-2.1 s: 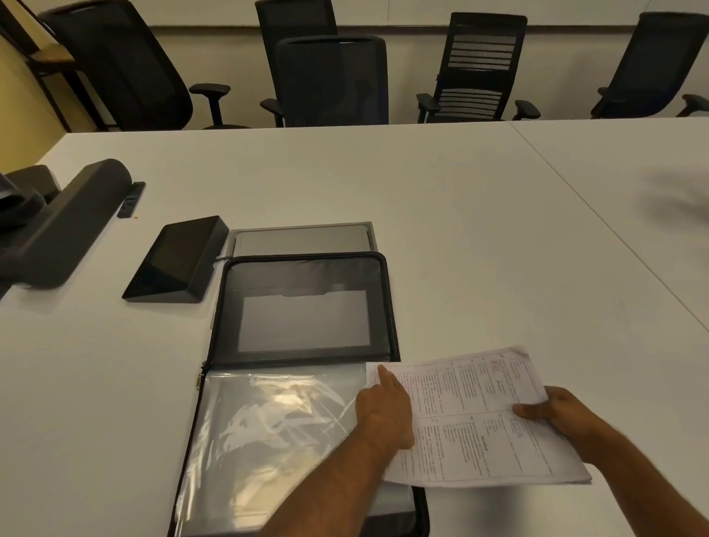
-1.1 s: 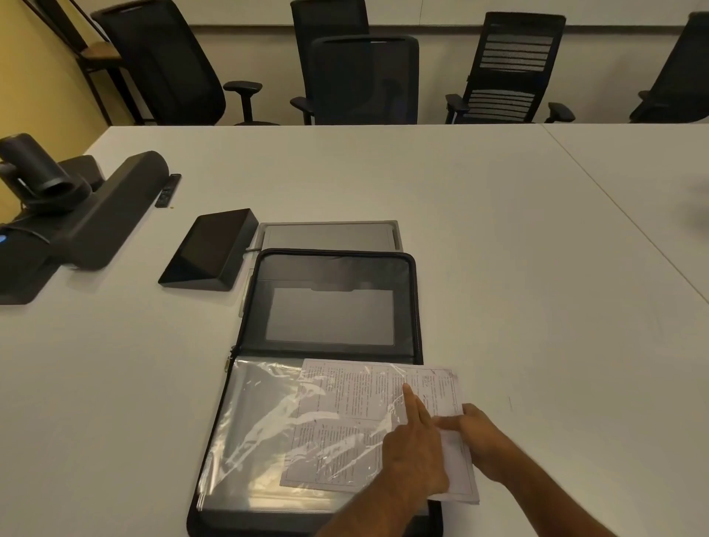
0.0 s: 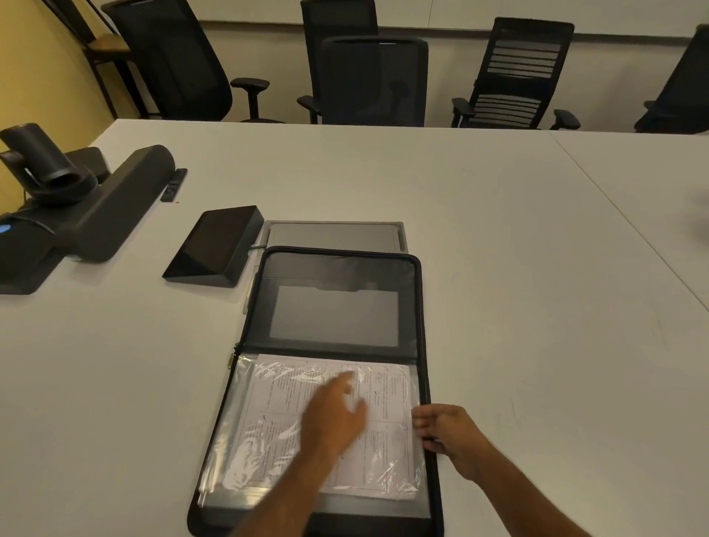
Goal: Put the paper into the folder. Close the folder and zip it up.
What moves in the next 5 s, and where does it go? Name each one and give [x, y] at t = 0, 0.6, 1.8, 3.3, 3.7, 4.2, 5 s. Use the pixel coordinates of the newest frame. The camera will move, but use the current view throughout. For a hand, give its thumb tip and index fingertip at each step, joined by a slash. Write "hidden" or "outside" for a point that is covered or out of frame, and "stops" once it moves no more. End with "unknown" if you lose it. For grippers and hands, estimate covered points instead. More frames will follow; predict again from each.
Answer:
navy blue zip folder: [329, 360] [330, 361] [330, 357] [322, 447] [321, 447] [328, 436] [346, 436]
left hand: [353, 395]/[342, 367] [244, 392]/[240, 403] [253, 286]/[252, 317] [222, 424]/[216, 404] [301, 394]/[304, 350] [301, 402]/[305, 361] [304, 460]/[275, 411]
right hand: [430, 423]/[411, 418] [415, 422]/[399, 416] [419, 326]/[422, 325] [427, 428]/[434, 410] [324, 535]/[319, 485] outside/[336, 489] [403, 460]/[420, 433]

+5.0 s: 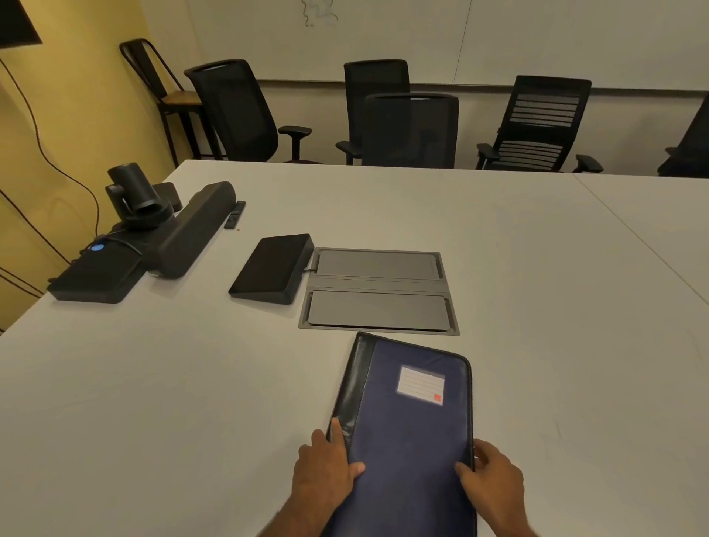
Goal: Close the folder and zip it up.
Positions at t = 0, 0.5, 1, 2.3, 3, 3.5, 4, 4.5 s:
left hand: [363, 461]/[333, 415] [367, 477]/[337, 420] [367, 476]/[337, 420] outside outside outside outside outside/[337, 535]
right hand: [456, 468]/[469, 445] [460, 496]/[468, 450] [462, 485]/[464, 442] outside outside outside outside outside

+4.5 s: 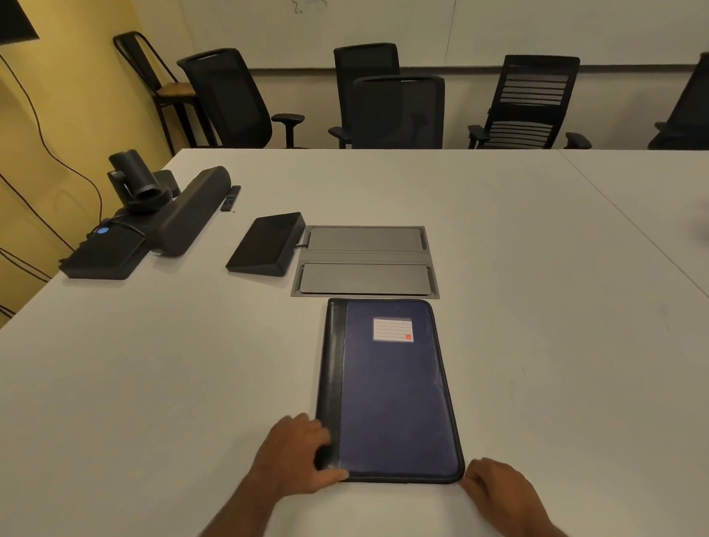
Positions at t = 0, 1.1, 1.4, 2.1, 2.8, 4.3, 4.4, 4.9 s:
left hand: [347, 476]/[323, 456] [422, 486]/[440, 429] [421, 482]/[439, 431] [429, 479]/[444, 423] [445, 474]/[463, 426] [454, 392]/[448, 378] [454, 393]/[449, 383] [452, 394]/[445, 389]
right hand: [461, 475]/[472, 485] [470, 459]/[481, 460] [468, 453]/[483, 454] [468, 445]/[481, 443] [471, 429]/[478, 437] [458, 392]/[466, 398] [459, 394]/[465, 398] [467, 402]/[467, 400]

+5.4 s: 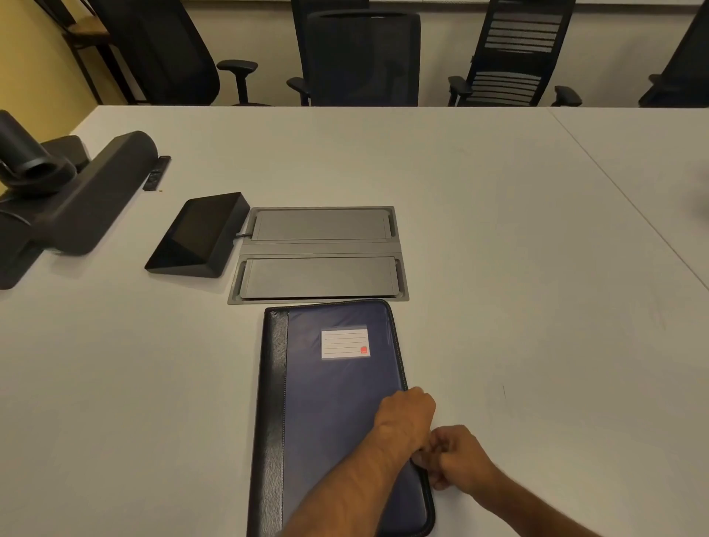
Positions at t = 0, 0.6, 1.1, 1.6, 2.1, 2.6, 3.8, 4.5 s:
navy blue zip folder: [336, 415] [337, 411] [335, 406] [336, 405] [335, 407] [334, 399] [340, 400] [342, 402]
left hand: [412, 422]/[414, 412] [404, 369]/[407, 362] [405, 354]/[404, 353] [400, 361]/[405, 352] [401, 329]/[404, 321] [394, 307]/[395, 306] [296, 299]/[289, 305] [274, 305]/[272, 312]
right hand: [416, 462]/[427, 464] [415, 462]/[427, 463] [414, 458]/[427, 455] [398, 389]/[407, 392] [404, 400]/[413, 404] [402, 401]/[411, 405] stops

